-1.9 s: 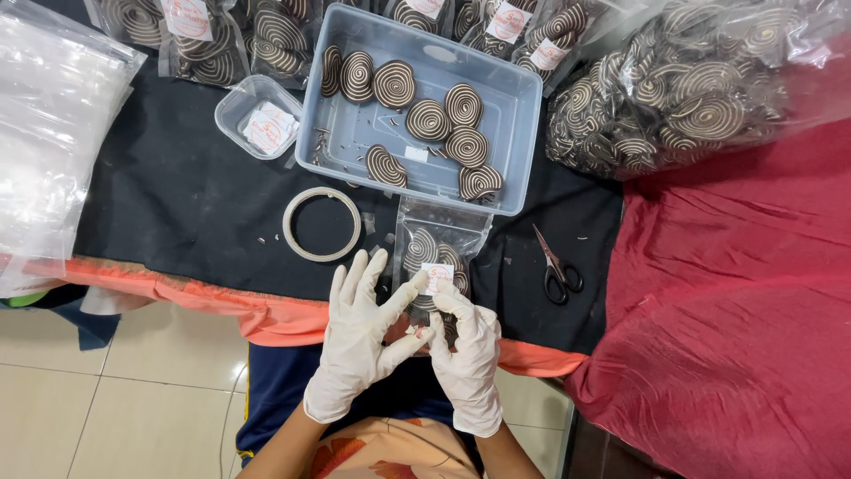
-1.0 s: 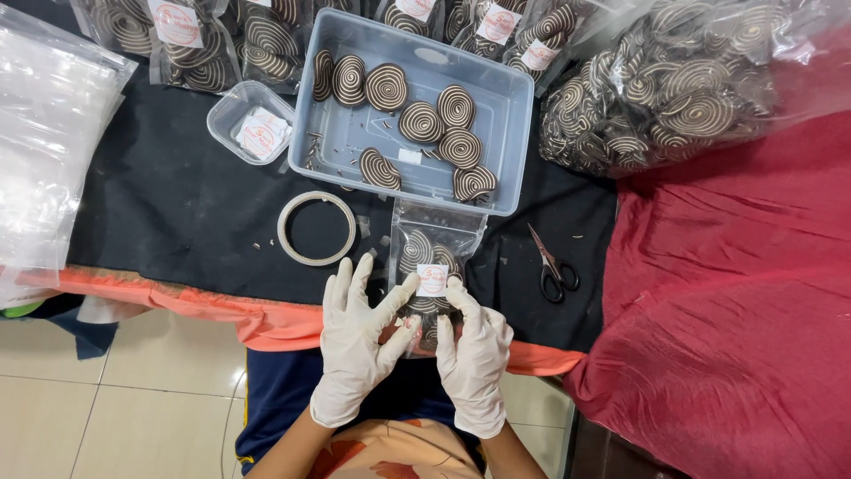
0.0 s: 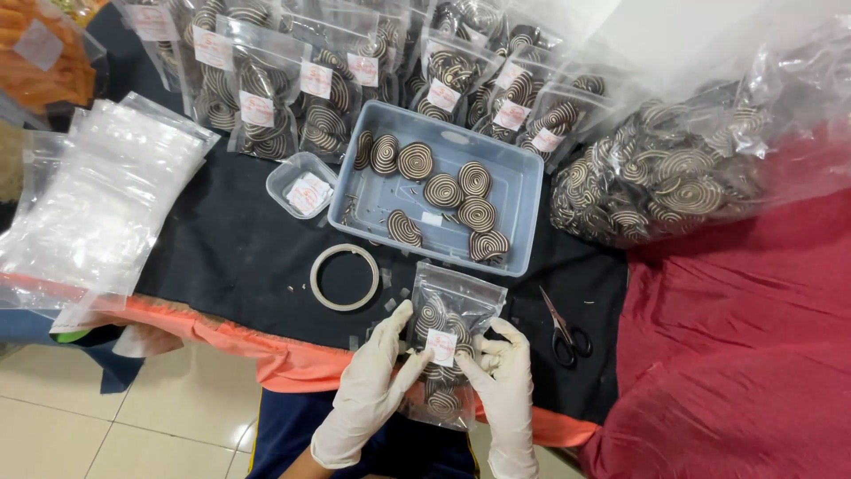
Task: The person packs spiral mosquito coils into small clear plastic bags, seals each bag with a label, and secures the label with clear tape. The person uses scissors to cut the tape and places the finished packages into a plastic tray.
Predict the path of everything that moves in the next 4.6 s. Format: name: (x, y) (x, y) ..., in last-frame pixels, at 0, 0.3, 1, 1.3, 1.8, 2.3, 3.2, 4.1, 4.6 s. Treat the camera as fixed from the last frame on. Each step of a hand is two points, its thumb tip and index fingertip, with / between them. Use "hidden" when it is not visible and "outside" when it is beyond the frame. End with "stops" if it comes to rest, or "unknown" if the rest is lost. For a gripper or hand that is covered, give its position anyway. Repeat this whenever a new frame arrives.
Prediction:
labeled clear bag of spiral coils: (445, 346) (436, 346) (402, 340) (396, 343) (292, 81) (391, 41) (363, 16) (373, 23) (379, 30)
left hand: (426, 357)/(409, 306) (415, 350)/(396, 296) (377, 342)/(377, 292) (376, 349)/(382, 299) (267, 113)/(263, 83) (358, 46)/(352, 8) (316, 4)/outside (330, 16)/outside (346, 26)/outside
right hand: (460, 356)/(494, 323) (466, 347)/(488, 319) (429, 345)/(445, 312) (427, 348)/(439, 319) (468, 268)/(467, 251) (497, 297)/(501, 268) (545, 250)/(538, 243) (532, 236)/(534, 219) (554, 251)/(557, 234)

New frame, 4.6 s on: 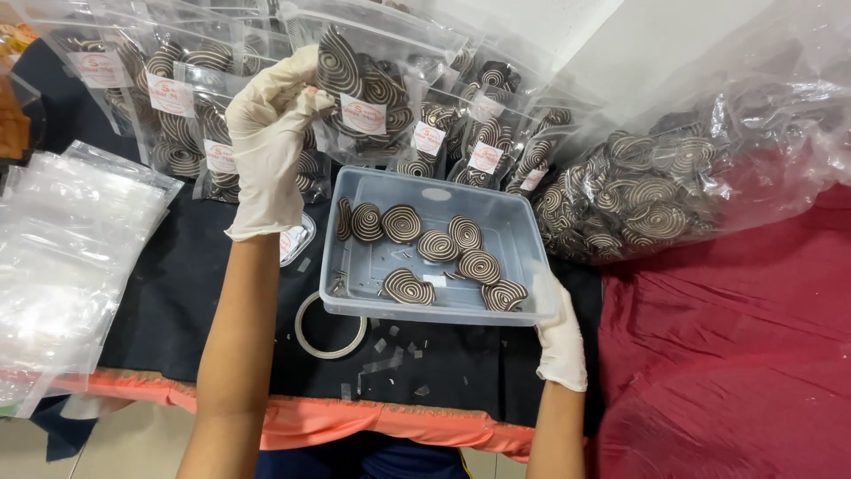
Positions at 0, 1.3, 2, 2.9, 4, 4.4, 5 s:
labeled clear bag of spiral coils: (366, 96) (355, 94) (442, 129) (451, 157) stops
blue plastic tray: (435, 247) (423, 261) (424, 261) (435, 259) (446, 290) stops
roll of clear tape: (330, 323) (330, 323) (330, 323) (330, 323) (335, 358) (305, 363) (271, 329)
left hand: (328, 89)/(317, 59) (320, 87)/(308, 61) (414, 128)/(415, 117) (372, 290)/(318, 232) (388, 394)/(339, 286) (339, 397)/(318, 304) (348, 297)/(362, 249)
right hand: (540, 284)/(540, 264) (433, 169)/(409, 174) (477, 193)/(461, 189) (522, 255)/(534, 237) (534, 337)/(530, 310) (540, 338)/(530, 317) (537, 340)/(525, 329)

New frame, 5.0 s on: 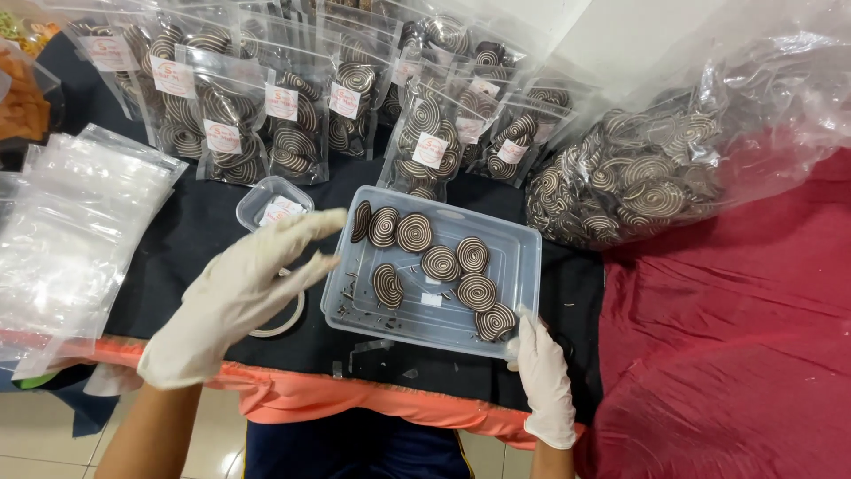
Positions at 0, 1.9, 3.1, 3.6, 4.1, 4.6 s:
blue plastic tray: (433, 273) (417, 280) stops
unlabeled clear zip bag: hidden hidden (338, 319) (387, 345) stops
left hand: (328, 264)/(341, 217) (312, 280)/(318, 250) (366, 386)/(341, 244) (401, 414)/(420, 275) (396, 418)/(418, 280) (405, 401)/(428, 283)
right hand: (527, 322)/(517, 311) (515, 330)/(517, 303) (400, 361)/(402, 331) (422, 357)/(421, 337) (407, 362)/(418, 350) (392, 361)/(396, 352)

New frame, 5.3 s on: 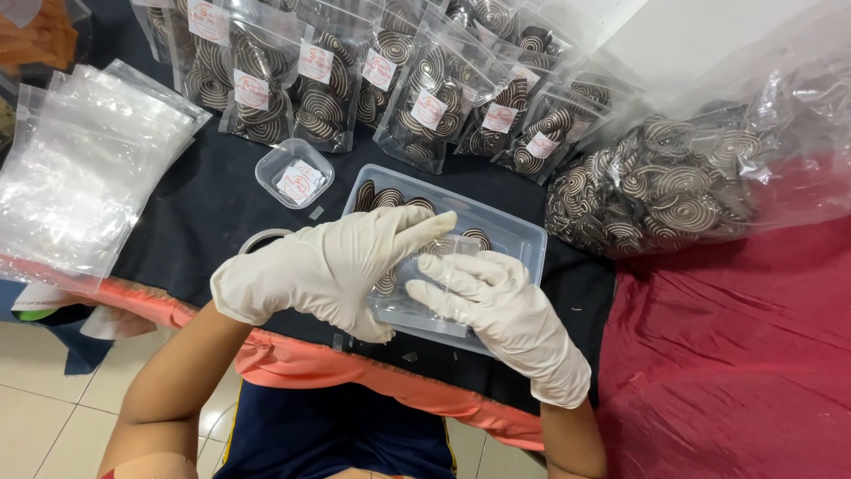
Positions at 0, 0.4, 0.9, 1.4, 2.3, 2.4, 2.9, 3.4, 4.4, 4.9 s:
unlabeled clear zip bag: (419, 277) (400, 288) (390, 267) (402, 271) (402, 193) (407, 187) (419, 181) (405, 147) (420, 158) (454, 194)
brown spiral coil: (440, 251) (440, 251) (440, 251) (440, 251) (440, 251) (440, 251) (440, 251) (440, 251) (440, 251) (556, 223)
left hand: (383, 335)/(449, 216) (369, 326)/(425, 237) (362, 288)/(366, 204) (344, 276)/(341, 196) (453, 284)/(490, 182) (452, 283)/(488, 184) (443, 254)/(480, 177) (356, 181)/(441, 166) (439, 212)/(472, 125) (475, 251)/(509, 164)
right hand: (453, 291)/(413, 287) (430, 328)/(417, 300) (436, 325)/(423, 290) (415, 331)/(406, 287) (434, 281)/(417, 233) (430, 280)/(415, 231) (465, 279)/(457, 233) (410, 288)/(375, 267) (453, 254)/(433, 240) (589, 228)/(587, 234)

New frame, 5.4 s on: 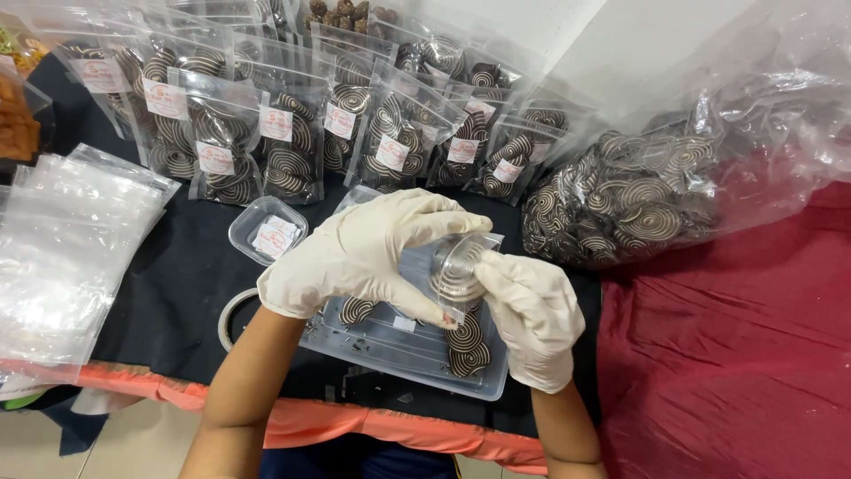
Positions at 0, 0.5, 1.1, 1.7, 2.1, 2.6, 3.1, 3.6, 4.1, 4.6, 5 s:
unlabeled clear zip bag: (423, 255) (427, 254) (366, 215) (397, 276) (414, 300) (413, 310) (415, 307) (407, 315) (368, 229) (339, 223) (420, 238)
brown spiral coil: (460, 273) hidden hidden (370, 296) (378, 311) (377, 329) (381, 328) (375, 322) (338, 277) (297, 273) hidden
brown spiral coil: hidden hidden hidden (570, 247) (472, 291) (468, 285) (434, 300) (411, 317) hidden hidden hidden
brown spiral coil: (468, 359) (468, 359) (468, 359) (468, 359) (468, 359) (468, 359) (468, 359) (468, 359) (468, 359) (464, 368) (552, 263)
left hand: (454, 326)/(488, 224) (483, 335)/(508, 262) (407, 270)/(398, 128) (444, 278)/(485, 257) (487, 295)/(489, 301) (503, 262)/(498, 271) (482, 258)/(487, 262) (486, 269)/(486, 263) (409, 230)/(437, 168) (372, 232)/(395, 144) (431, 299)/(463, 195)
right hand: (498, 272)/(479, 268) (465, 317)/(465, 302) (461, 317)/(459, 275) (589, 248)/(607, 223) (502, 285)/(507, 264) (510, 272)/(492, 258) (472, 308)/(478, 268) (467, 334)/(451, 317) (470, 287)/(464, 266) (465, 362)/(466, 304) (553, 277)/(575, 257)

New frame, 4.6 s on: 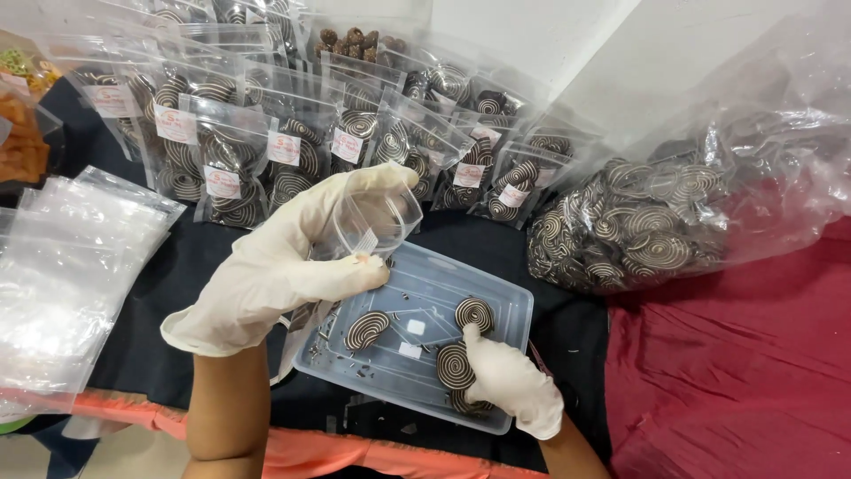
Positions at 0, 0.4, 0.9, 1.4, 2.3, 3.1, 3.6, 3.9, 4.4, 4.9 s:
unlabeled clear zip bag: (348, 259) (431, 274) (447, 295) (444, 295) (369, 241) (404, 242) (411, 258) (412, 236) (407, 249) (402, 256)
brown spiral coil: (306, 313) hidden hidden hidden hidden hidden hidden (325, 212) (362, 233) (354, 244)
brown spiral coil: (471, 399) (574, 302) (495, 308) (449, 302) hidden hidden hidden hidden hidden hidden
brown spiral coil: (367, 329) (367, 329) (367, 329) (367, 329) (367, 329) (367, 329) (375, 338) (507, 257) (483, 276) hidden
left hand: (383, 270)/(406, 179) (442, 338)/(474, 228) (470, 354)/(506, 237) (484, 353)/(515, 231) (404, 288)/(390, 149) (438, 305)/(453, 178) (442, 322)/(461, 192) (471, 282)/(472, 180) (487, 315)/(510, 218) (480, 300)/(507, 225)
right hand: (470, 392)/(472, 331) (565, 310)/(588, 291) (504, 314)/(507, 284) (500, 331)/(472, 291) (406, 276)/(397, 268) (427, 296)/(387, 311) (400, 338)/(372, 340) (512, 263)/(509, 236) (490, 286)/(507, 266) (451, 304)/(464, 266)

